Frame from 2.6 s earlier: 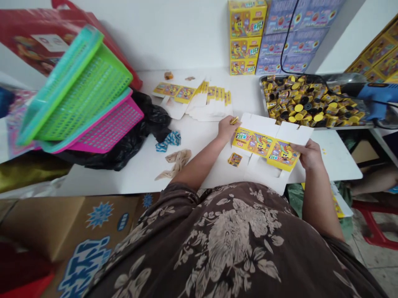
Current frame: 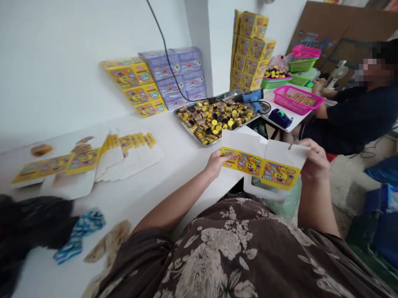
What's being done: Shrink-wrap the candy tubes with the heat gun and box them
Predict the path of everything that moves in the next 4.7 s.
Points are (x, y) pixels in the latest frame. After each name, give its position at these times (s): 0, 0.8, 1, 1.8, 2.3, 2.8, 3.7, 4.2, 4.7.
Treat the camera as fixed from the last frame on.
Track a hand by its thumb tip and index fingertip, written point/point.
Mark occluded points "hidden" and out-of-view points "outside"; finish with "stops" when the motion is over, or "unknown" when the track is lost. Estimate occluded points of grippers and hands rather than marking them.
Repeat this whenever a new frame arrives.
yellow printed candy carton: (261, 166) (265, 196) (278, 192) (280, 188) (243, 194) (243, 183) (224, 178) (230, 175) (230, 176)
right hand: (302, 145)/(295, 146) (264, 162)/(274, 162) (281, 153)/(292, 156) (287, 194)/(281, 196) (263, 207)/(257, 213) (257, 185)/(257, 195) (234, 182)/(224, 175) (235, 171)/(232, 155) (237, 169)/(233, 156)

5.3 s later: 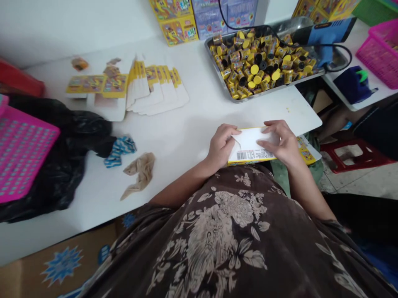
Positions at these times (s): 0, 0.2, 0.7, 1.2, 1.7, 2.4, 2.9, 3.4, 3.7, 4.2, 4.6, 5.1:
yellow printed candy carton: (252, 145) (252, 145) (255, 147) (254, 166) (305, 174) (267, 154) (247, 147) (236, 144) (217, 120) (223, 126) (205, 119) (198, 113)
left hand: (232, 139)/(239, 136) (241, 141)/(239, 133) (249, 139)/(240, 132) (261, 143)/(251, 137) (323, 150)/(302, 135) (280, 124)/(263, 107) (253, 129)/(244, 116) (234, 126)/(227, 113) (209, 113)/(202, 102) (203, 119)/(199, 120) (190, 111)/(191, 113) (180, 109)/(182, 112)
right hand: (259, 141)/(262, 132) (256, 143)/(259, 126) (260, 146)/(259, 133) (255, 163)/(259, 149) (300, 180)/(299, 148) (272, 159)/(269, 125) (250, 146)/(251, 125) (243, 148)/(238, 121) (230, 143)/(225, 116) (235, 145)/(227, 147) (242, 106)/(241, 98) (239, 79)/(249, 65)

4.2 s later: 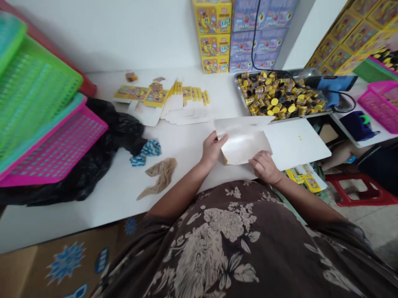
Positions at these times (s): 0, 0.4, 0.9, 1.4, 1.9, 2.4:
yellow printed candy carton: (244, 143) (229, 134) (223, 128) (228, 127) (223, 119) (232, 124)
handful of yellow-capped candy tubes: hidden hidden hidden (264, 103) (265, 102) (228, 136)
left hand: (230, 135)/(225, 135) (219, 126)/(218, 127) (210, 124)/(209, 126) (213, 126)/(213, 126) (202, 123)/(203, 119) (214, 125)/(216, 120)
right hand: (252, 161)/(245, 162) (262, 129)/(262, 122) (259, 106)/(269, 96) (261, 104)/(264, 97) (253, 102)/(256, 102) (219, 126)/(221, 124)

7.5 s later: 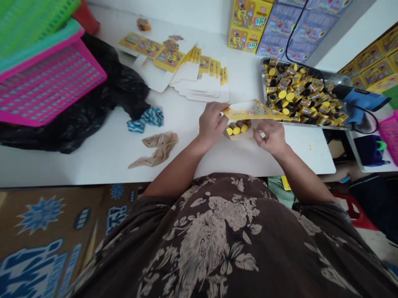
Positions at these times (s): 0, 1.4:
right hand: (253, 128)/(251, 129) (247, 125)/(244, 124)

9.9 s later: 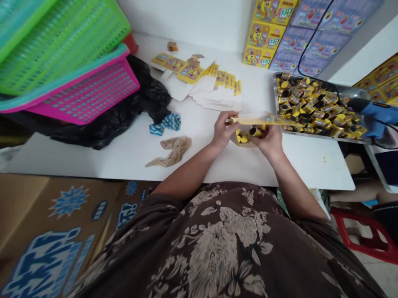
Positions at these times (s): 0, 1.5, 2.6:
left hand: (241, 122)/(237, 115) (244, 120)/(238, 116) (236, 115)/(230, 114)
right hand: (248, 135)/(252, 124) (250, 130)/(245, 125) (285, 128)/(286, 129)

